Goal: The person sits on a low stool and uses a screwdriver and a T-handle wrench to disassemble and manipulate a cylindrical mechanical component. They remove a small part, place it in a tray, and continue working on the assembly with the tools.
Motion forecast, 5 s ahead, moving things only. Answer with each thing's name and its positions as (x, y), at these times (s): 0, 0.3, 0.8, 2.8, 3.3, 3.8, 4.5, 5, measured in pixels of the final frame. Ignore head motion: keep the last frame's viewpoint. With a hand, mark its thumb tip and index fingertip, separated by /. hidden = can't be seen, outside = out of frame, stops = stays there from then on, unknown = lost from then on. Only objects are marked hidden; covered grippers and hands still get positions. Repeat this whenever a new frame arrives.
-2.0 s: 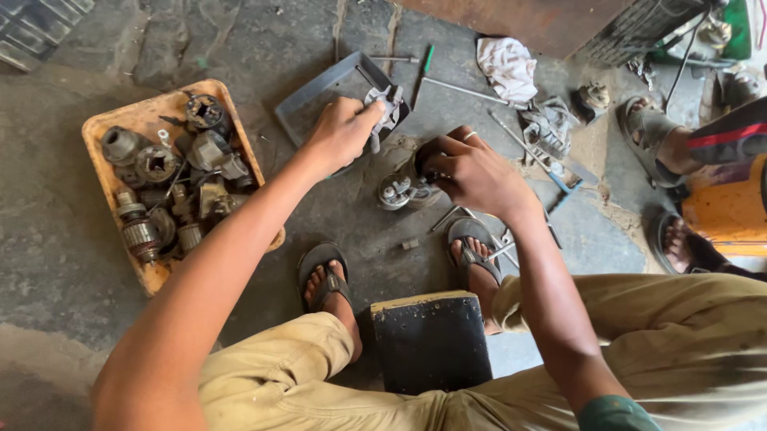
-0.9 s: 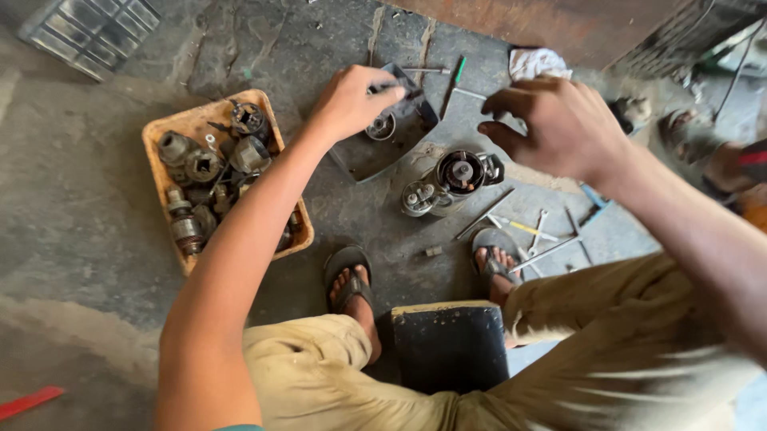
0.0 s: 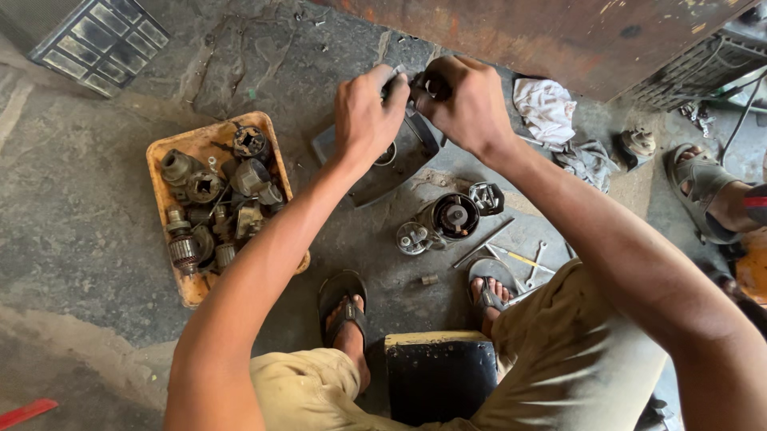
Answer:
round metal brush holder plate: (404, 86) (406, 83) (411, 80) hidden (314, 154) (334, 146) (333, 139) (353, 123)
small metal coil spring: hidden hidden hidden hidden (460, 310) (396, 323) hidden hidden
right hand: (418, 95)/(429, 75) (423, 89)/(431, 71) (423, 83)/(427, 69) (495, 301)/(482, 297) (464, 310)/(457, 307) (395, 336)/(397, 313) (364, 213)/(360, 206) (360, 207)/(360, 200)

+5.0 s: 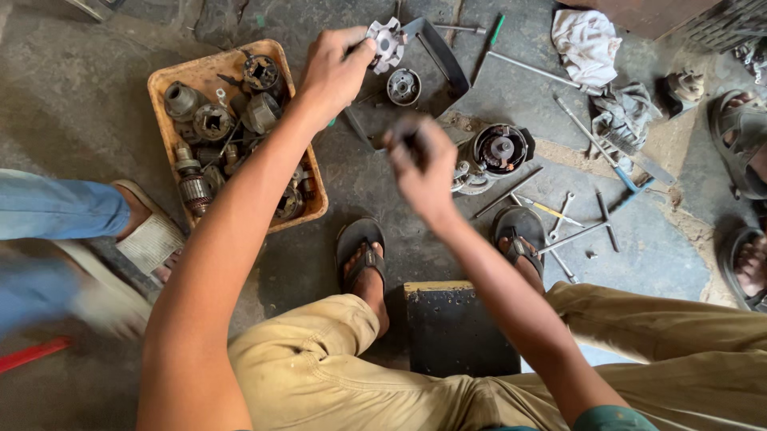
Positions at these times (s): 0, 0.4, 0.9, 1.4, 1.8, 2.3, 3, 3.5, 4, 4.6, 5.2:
round metal brush holder plate: (385, 44) (429, 28) (456, 36) (458, 45) (453, 80) (459, 70) (378, 38) hidden hidden hidden hidden
green screwdriver handle: hidden hidden hidden hidden hidden hidden hidden (286, 97) (321, 94) (368, 88) (432, 79)
left hand: (378, 34)/(374, 16) (414, 32)/(415, 35) (448, 21)/(430, 47) (451, 35)/(433, 58) (455, 57)/(424, 69) (457, 46)/(432, 77) (373, 31)/(363, 55) (343, 91)/(340, 91) (361, 120)/(361, 110) (352, 75)/(360, 64) (435, 89)/(441, 62)
right hand: (390, 143)/(392, 133) (418, 76)/(439, 35) (446, 82)/(452, 38) (457, 94)/(457, 54) (462, 116)/(465, 72) (448, 104)/(459, 60) (409, 118)/(411, 99) (486, 117)/(477, 104) (565, 295)/(526, 266) (543, 220)/(478, 202) (560, 103)/(531, 81)

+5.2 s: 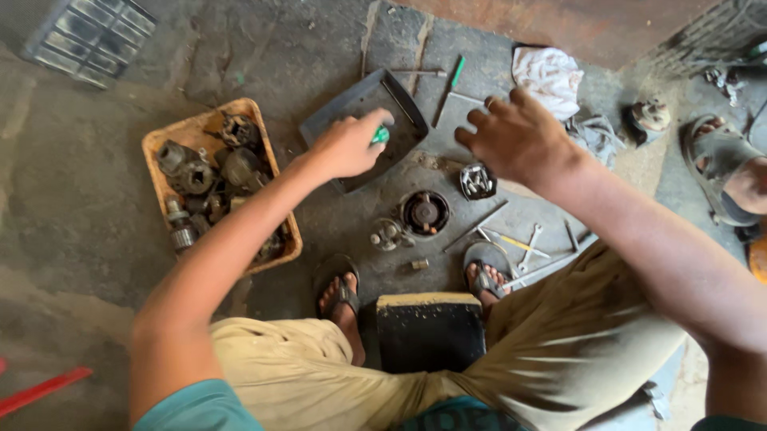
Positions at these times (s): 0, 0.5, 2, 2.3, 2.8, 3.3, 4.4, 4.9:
green screwdriver handle: (380, 135) (423, 347) (456, 263) (448, 262) (471, 293) (445, 295) (490, 306) (539, 229)
yellow-sleeved screwdriver shaft: (515, 242) (515, 242) (510, 241) (499, 253) (514, 276) (477, 287) (531, 276) (566, 237)
left hand: (383, 145)/(388, 119) (428, 359)/(425, 332) (477, 259)/(468, 240) (470, 255)/(463, 243) (486, 288)/(483, 273) (470, 301)/(458, 250) (438, 314)/(415, 271) (344, 318)/(311, 282)
right hand: (495, 157)/(468, 136) (526, 220)/(525, 218) (527, 254)/(525, 235) (519, 262)/(520, 252) (549, 279)/(564, 267) (505, 287)/(500, 279) (553, 271)/(537, 276) (573, 247)/(577, 244)

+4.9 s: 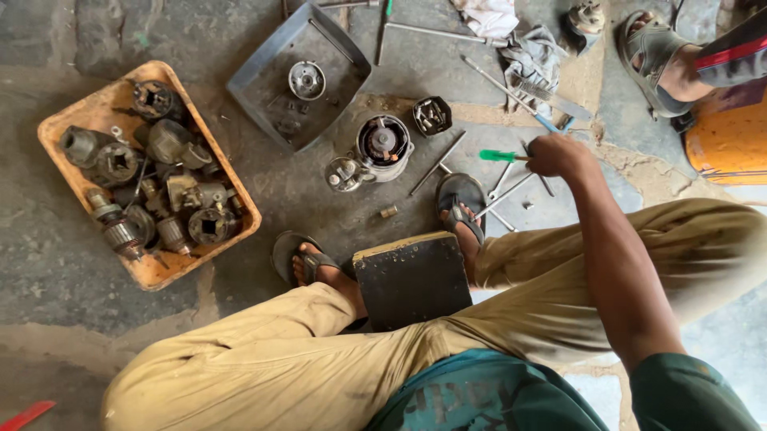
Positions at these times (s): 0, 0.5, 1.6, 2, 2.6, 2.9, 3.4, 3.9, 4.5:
green screwdriver handle: (497, 156) (480, 153) (466, 151) (475, 135) (480, 119) (480, 119) (480, 119) (480, 119) hidden
yellow-sleeved screwdriver shaft: (524, 158) (505, 158) (495, 153) (493, 152) (515, 146) (515, 146) (515, 146) (515, 146) hidden
steel T-handle wrench: (446, 170) (446, 170) (446, 170) (446, 170) (445, 155) (448, 147) (490, 119) (451, 275) (301, 223)
left hand: (318, 267)/(274, 237) (297, 254)/(264, 223) (242, 283)/(222, 255) (218, 314)/(201, 283) (252, 201)/(273, 199) (378, 190)/(338, 161) (388, 180)/(358, 154) (392, 166)/(355, 135) (376, 156)/(353, 140)
right hand: (532, 167)/(535, 163) (517, 164)/(514, 160) (509, 159)/(507, 155) (495, 157)/(493, 155) (442, 172)/(444, 168) (433, 169)/(429, 153) (489, 100)/(495, 94) unknown

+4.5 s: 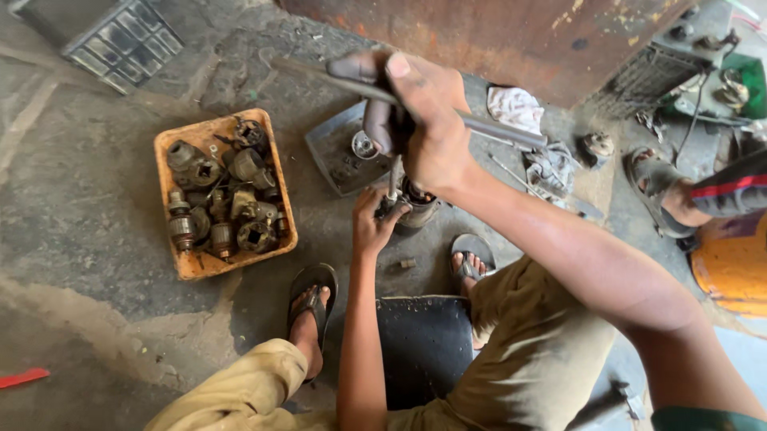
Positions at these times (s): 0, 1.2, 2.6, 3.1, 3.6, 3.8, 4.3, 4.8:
steel T-handle wrench: (399, 126) (394, 132) (418, 134) (411, 136) (414, 128) (422, 126) (405, 133) (389, 122)
left hand: (411, 203)/(395, 186) (427, 220)/(404, 173) (417, 217)/(397, 179) (417, 216)/(397, 180) (417, 217)/(398, 182) (417, 216)/(397, 181) (401, 188)/(381, 142) (391, 182)/(386, 155)
right hand: (400, 57)/(346, 68) (429, 61)/(415, 118) (434, 80)/(416, 132) (428, 77)/(408, 131) (453, 78)/(430, 96) (451, 72)/(419, 110) (407, 94)/(402, 100) (420, 89)/(392, 87)

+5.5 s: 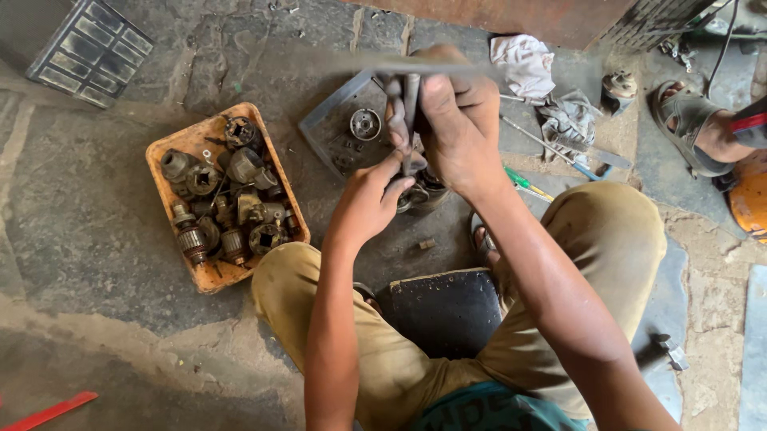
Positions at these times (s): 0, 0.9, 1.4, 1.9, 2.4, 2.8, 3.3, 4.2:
steel T-handle wrench: (410, 108) (426, 98) (419, 85) (430, 88) (404, 82) (401, 88) (401, 101) (408, 95)
left hand: (412, 179)/(408, 148) (418, 183)/(417, 149) (427, 194)/(401, 149) (411, 198)/(401, 180) (410, 195)/(398, 174) stops
right hand: (438, 76)/(410, 81) (461, 55)/(412, 74) (439, 76)/(409, 83) (451, 63)/(422, 79) (415, 61)/(406, 67) (400, 89)/(405, 76) (409, 83)/(403, 79) (402, 85)/(413, 76)

